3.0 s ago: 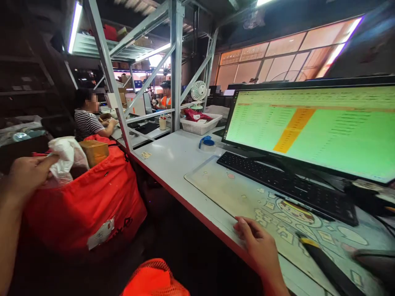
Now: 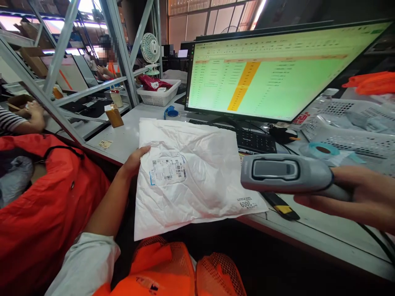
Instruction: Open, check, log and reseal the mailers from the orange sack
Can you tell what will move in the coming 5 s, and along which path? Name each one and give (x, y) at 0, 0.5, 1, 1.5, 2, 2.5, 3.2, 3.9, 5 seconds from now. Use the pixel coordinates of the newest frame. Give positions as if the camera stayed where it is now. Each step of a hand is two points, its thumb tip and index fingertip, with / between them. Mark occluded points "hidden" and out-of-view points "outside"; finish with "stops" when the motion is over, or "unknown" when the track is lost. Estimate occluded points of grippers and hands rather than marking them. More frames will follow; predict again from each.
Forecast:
white plastic mailer: (191, 177) (191, 178) (191, 180) (188, 181) (187, 179) (182, 176) (171, 168) (137, 212) (174, 236)
gray barcode scanner: hidden (275, 161) (300, 185) (301, 188) (302, 190) stops
black and yellow utility knife: (281, 206) (281, 206) (281, 206) (281, 206) (281, 206) (259, 184) (279, 173) (189, 174) (264, 202)
left hand: (151, 146)/(159, 146) (152, 147)/(159, 149) (154, 155)/(152, 157) stops

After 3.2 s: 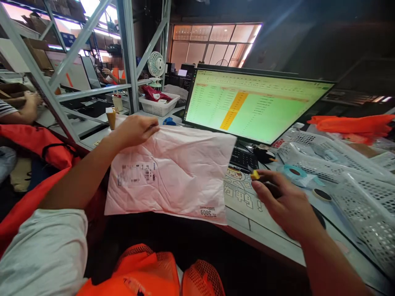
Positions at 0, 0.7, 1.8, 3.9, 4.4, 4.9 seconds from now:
white plastic mailer: (170, 174) (146, 209) (170, 240) (190, 261) (210, 262) (224, 288)
black and yellow utility knife: (267, 183) (203, 177) (249, 212) stops
white garment in clear bag: hidden hidden hidden (180, 245) (200, 248) (204, 263)
left hand: (159, 132)/(156, 132) (154, 154)/(150, 158) (138, 217)/(133, 226) (162, 180)/(160, 181) (177, 224)/(170, 224) (198, 250)/(191, 236)
right hand: (251, 182)/(250, 174) (205, 164)/(208, 160) (206, 269)/(193, 252) outside outside outside

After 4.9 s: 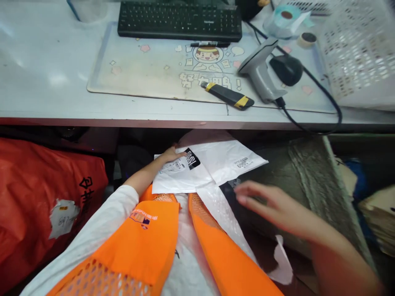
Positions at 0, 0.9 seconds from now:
white plastic mailer: (209, 164) (196, 164)
left hand: (185, 153)/(178, 147) (202, 147)/(198, 145)
right hand: (236, 198)/(233, 196) (225, 148)/(220, 155)

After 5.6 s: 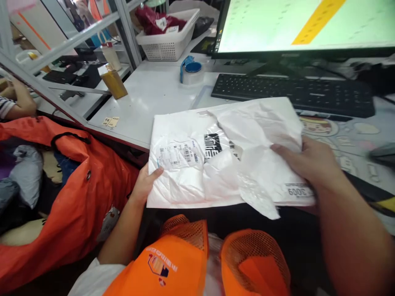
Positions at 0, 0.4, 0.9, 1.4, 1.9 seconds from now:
white plastic mailer: (228, 155) (220, 155) (224, 154) (217, 155) (219, 158)
left hand: (165, 167)/(164, 159) (158, 158)/(152, 150) (226, 200)/(226, 203) (225, 184)/(233, 159) (227, 183)/(241, 170)
right hand: (273, 145)/(280, 143) (277, 145)/(293, 133) (222, 154)/(214, 155) (250, 142)/(248, 157) (248, 154)/(250, 169)

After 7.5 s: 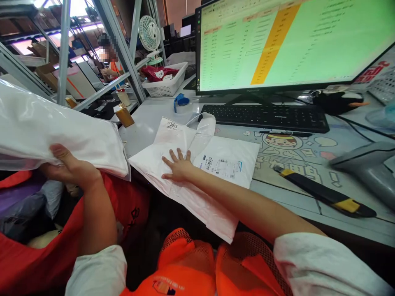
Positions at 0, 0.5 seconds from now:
white plastic mailer: (197, 169) (179, 174)
white garment in clear bag: (59, 133) (136, 108)
left hand: (51, 154)/(42, 146) (122, 125)/(114, 110)
right hand: (161, 178)/(163, 158) (147, 163)/(155, 150)

